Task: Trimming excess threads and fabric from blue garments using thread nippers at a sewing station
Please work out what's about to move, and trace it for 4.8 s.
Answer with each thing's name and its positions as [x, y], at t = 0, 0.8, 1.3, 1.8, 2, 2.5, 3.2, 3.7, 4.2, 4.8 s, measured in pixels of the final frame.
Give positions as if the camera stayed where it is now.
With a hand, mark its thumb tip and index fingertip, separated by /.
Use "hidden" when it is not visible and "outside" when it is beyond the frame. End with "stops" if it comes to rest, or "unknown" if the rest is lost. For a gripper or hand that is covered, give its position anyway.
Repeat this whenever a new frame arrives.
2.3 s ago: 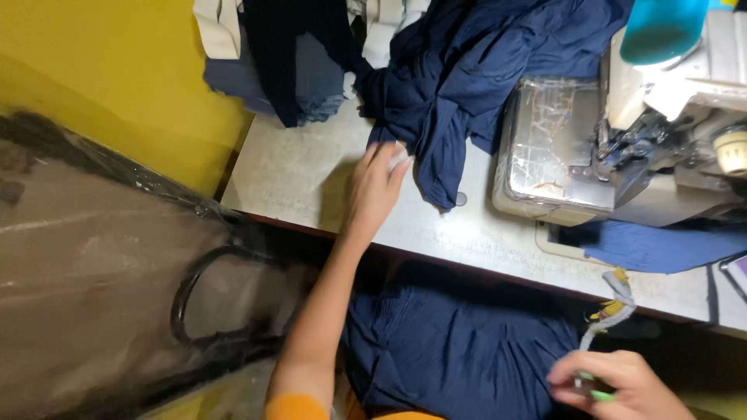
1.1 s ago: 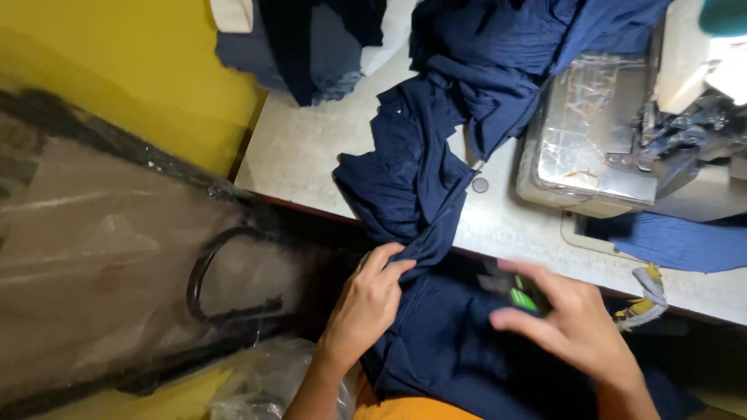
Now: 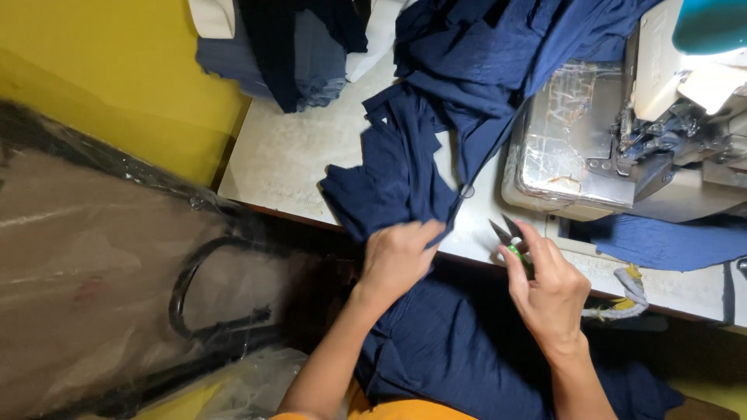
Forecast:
green-handled thread nippers: [516, 246] [497, 330] [517, 354] [536, 377] [542, 370] [495, 283] [468, 219] [442, 190] [659, 310] [679, 417]
grey fabric tether cord: [630, 308] [622, 311] [630, 331] [633, 319] [630, 319] [634, 308] [619, 312] [620, 309] [625, 316] [633, 325]
navy blue garment piece: [391, 192] [435, 287] [496, 356] [458, 356] [458, 356] [458, 356] [458, 356] [458, 356] hidden hidden
navy blue garment piece: hidden [458, 155] [458, 155] [448, 115] [456, 93] [410, 218] [398, 215] [397, 208] [495, 290] [462, 354]
left hand: [438, 243]/[442, 229] [448, 335]/[456, 323] [424, 408]/[425, 373] [493, 174]/[487, 165] [441, 34]/[438, 37] [387, 271]/[392, 263] [440, 258]/[405, 211] [427, 234]/[423, 225] [393, 265]/[398, 239] [459, 196]/[447, 170]
right hand: [504, 246]/[519, 223] [484, 326]/[471, 327] outside [506, 399]/[494, 378] [521, 381]/[504, 370] [481, 303]/[480, 260] [465, 220]/[467, 198] [446, 199]/[446, 183] [636, 333]/[631, 301] outside

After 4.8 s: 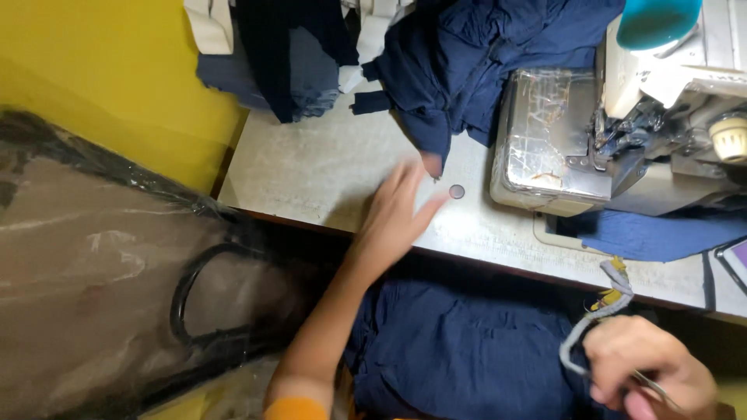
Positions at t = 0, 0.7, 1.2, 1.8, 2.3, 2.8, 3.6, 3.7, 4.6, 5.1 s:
green-handled thread nippers: [649, 387] [471, 259] [442, 257] [434, 261] [485, 245] [423, 233] [667, 331] [651, 328] [519, 308] [447, 250]
grey fabric tether cord: [605, 306] [598, 291] [588, 289] [589, 290] [597, 291] [592, 292] hidden hidden [608, 291] [592, 288]
navy blue garment piece: [430, 123] [398, 207] [391, 203] [390, 201] [387, 199] [366, 224] [480, 292] [489, 317] [440, 337] [440, 337]
navy blue garment piece: hidden hidden hidden hidden hidden hidden [414, 155] [414, 155] [421, 175] [421, 218]
left hand: [445, 196]/[433, 173] [396, 301]/[391, 303] [388, 311]/[386, 311] [388, 305]/[387, 303] [429, 246]/[411, 252] [414, 279]/[394, 290] [367, 269]/[367, 260] [383, 324]/[389, 317] [421, 234]/[415, 239] [412, 277]/[406, 274]
right hand: [631, 401]/[602, 406] [466, 267]/[468, 244] [449, 263]/[446, 248] [442, 269]/[440, 252] [478, 252]/[485, 227] [435, 239]/[431, 225] [605, 289]/[616, 290] unknown

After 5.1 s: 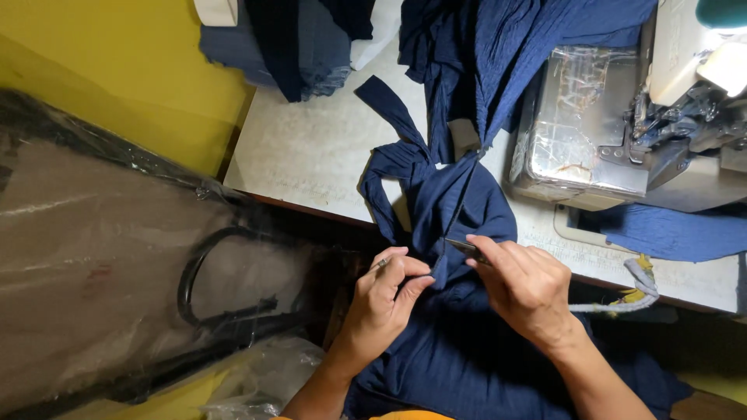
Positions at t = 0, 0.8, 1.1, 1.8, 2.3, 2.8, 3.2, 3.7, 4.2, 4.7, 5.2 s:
green-handled thread nippers: [469, 251] [505, 251] [548, 257] [473, 237] [514, 288] [520, 359] [524, 409] [580, 373] [549, 317] [460, 241] [530, 272]
grey fabric tether cord: [633, 303] [637, 301] [648, 296] [630, 302] [635, 302] [648, 337] [617, 321] [633, 310] [654, 305] [627, 307] [643, 306]
navy blue garment piece: [444, 216] [442, 203] [439, 195] [401, 236] [425, 256] [498, 355] [483, 341] [469, 362] stops
navy blue garment piece: hidden hidden hidden hidden hidden [482, 162] [482, 162] [471, 144] [423, 180] [448, 196] [470, 209]
left hand: [431, 279]/[425, 275] [464, 253]/[451, 216] [465, 205]/[465, 215] [418, 281]/[435, 271] [441, 279]/[455, 270] [410, 401]/[422, 375] [411, 375]/[409, 366] [493, 204]/[499, 204] [419, 223]/[413, 213] [409, 291]/[405, 288] [486, 180]/[479, 148]
right hand: [472, 259]/[473, 238] [499, 261]/[506, 236] [533, 258]/[556, 233] [483, 243]/[482, 227] [514, 289]/[496, 273] outside outside/[529, 419] [556, 384]/[550, 365] [524, 355]/[526, 291] [468, 252]/[472, 234] [519, 273]/[537, 249]

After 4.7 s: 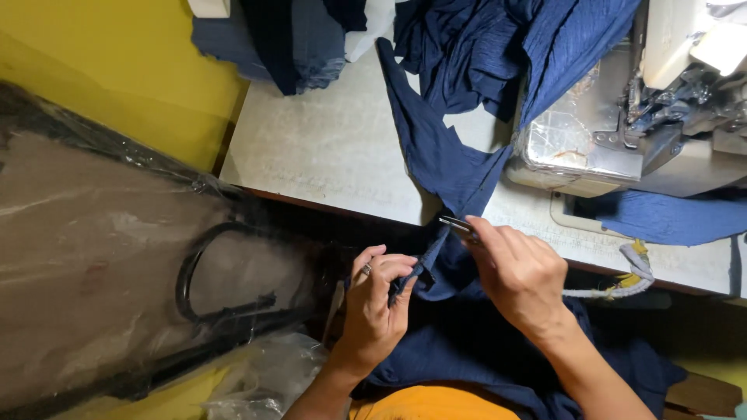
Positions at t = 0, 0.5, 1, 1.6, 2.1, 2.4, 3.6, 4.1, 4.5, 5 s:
green-handled thread nippers: [461, 226] [532, 255] [518, 241] [497, 271] [723, 407] outside [476, 207] [508, 232] [541, 223] [492, 230]
grey fabric tether cord: [628, 286] [644, 284] [645, 283] [634, 285] [647, 268] [640, 315] [642, 285] [646, 283] [656, 278] [642, 280]
navy blue garment piece: [449, 181] [471, 195] [429, 205] [437, 270] [527, 283] [472, 335] stops
navy blue garment piece: hidden hidden hidden hidden hidden [489, 166] [443, 203] [459, 179] [435, 198] [450, 263]
left hand: [411, 277]/[408, 274] [487, 165]/[479, 133] [451, 221]/[444, 219] [455, 275]/[459, 269] [398, 309]/[433, 289] [435, 357]/[456, 313] [408, 260]/[407, 255] [415, 165]/[421, 154] [483, 196]/[470, 193] [455, 251]/[448, 245]
right hand: [470, 237]/[473, 219] [520, 256]/[538, 232] [511, 245]/[522, 224] [474, 293]/[477, 241] [676, 411]/[686, 384] outside [479, 222]/[492, 201] [494, 236]/[507, 214] [529, 232]/[545, 210] [501, 241]/[502, 221]

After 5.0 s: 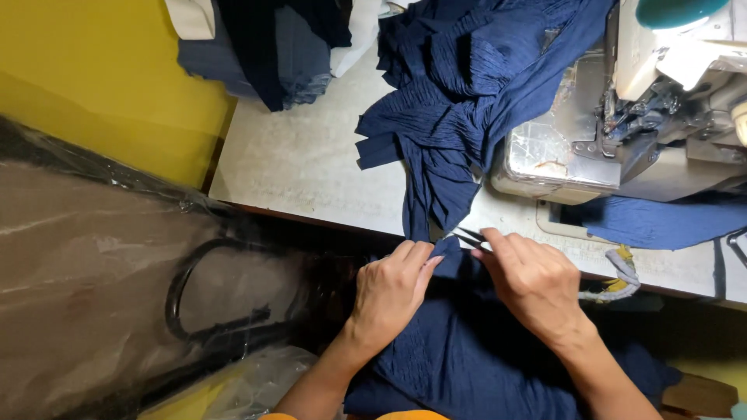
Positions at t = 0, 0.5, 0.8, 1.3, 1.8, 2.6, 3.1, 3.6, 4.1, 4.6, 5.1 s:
green-handled thread nippers: [475, 240] [480, 275] [546, 266] [706, 416] [528, 343] [485, 264] [492, 289] [471, 269] [460, 266] [459, 263] [465, 260]
grey fabric tether cord: [621, 287] [648, 289] [660, 288] [660, 304] [627, 293] [620, 292] [620, 299] [622, 294] [606, 289] [616, 291] [609, 289]
navy blue garment piece: [434, 274] [451, 294] [473, 274] [506, 350] [457, 370] stops
navy blue garment piece: [438, 169] [438, 169] [438, 169] [438, 169] [440, 137] [412, 189] [376, 182] [414, 249] [397, 264] [398, 250] [376, 289]
left hand: [439, 262]/[432, 256] [448, 288]/[456, 278] [407, 251]/[421, 222] [396, 395]/[437, 356] [460, 201]/[454, 200] [366, 242]/[389, 223] [460, 183]/[447, 164] [377, 261]/[364, 292] [375, 270]/[366, 296] [395, 288]/[402, 278] [346, 280]/[338, 263]
right hand: [484, 250]/[484, 231] [469, 302]/[459, 248] [519, 264]/[528, 257] outside [501, 376]/[498, 323] [470, 270]/[480, 248] [478, 289]/[494, 264] [470, 282]/[479, 254] [443, 275]/[453, 234] [450, 271]/[430, 193] [442, 278]/[451, 237]

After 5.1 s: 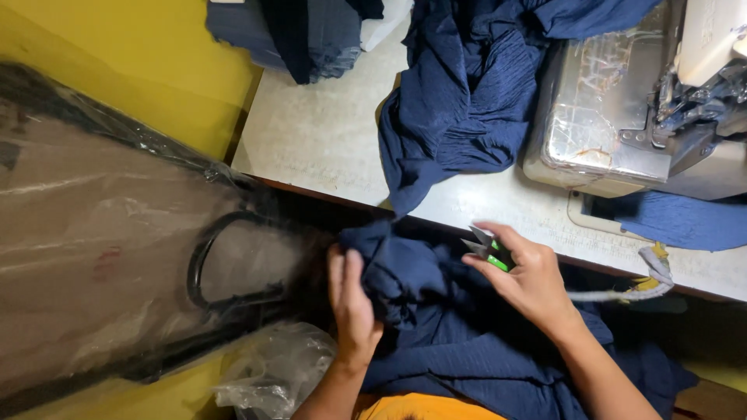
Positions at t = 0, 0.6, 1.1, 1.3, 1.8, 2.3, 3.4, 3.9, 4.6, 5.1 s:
green-handled thread nippers: [490, 251] [436, 238] [696, 289] [681, 350] outside [592, 289] [411, 237] [458, 161] [616, 237] [729, 416]
grey fabric tether cord: [644, 291] [638, 293] [631, 304] [652, 282] [649, 319] [674, 266] [623, 295] [647, 293] [657, 307] [665, 317]
navy blue garment piece: [397, 274] [401, 279] [532, 253] [520, 322] [462, 348] [462, 348] [462, 348] [462, 348] [462, 348] hidden
navy blue garment piece: [444, 134] [444, 134] [444, 134] [444, 134] [444, 134] [436, 174] [402, 206] [410, 203] [478, 232] [534, 348]
left hand: [366, 263]/[357, 246] [382, 276]/[382, 254] [382, 263]/[389, 232] [396, 337]/[424, 319] [450, 261]/[442, 216] [358, 193]/[354, 204] [362, 276]/[375, 259] [411, 209]/[381, 178] [373, 209]/[382, 194] [433, 347]/[458, 308]
right hand: [465, 268]/[476, 227] [446, 250]/[444, 232] [638, 291]/[641, 280] outside outside [562, 315]/[567, 269] [422, 246]/[416, 221] [466, 173]/[465, 152] [579, 243]/[590, 229] outside/[667, 418]

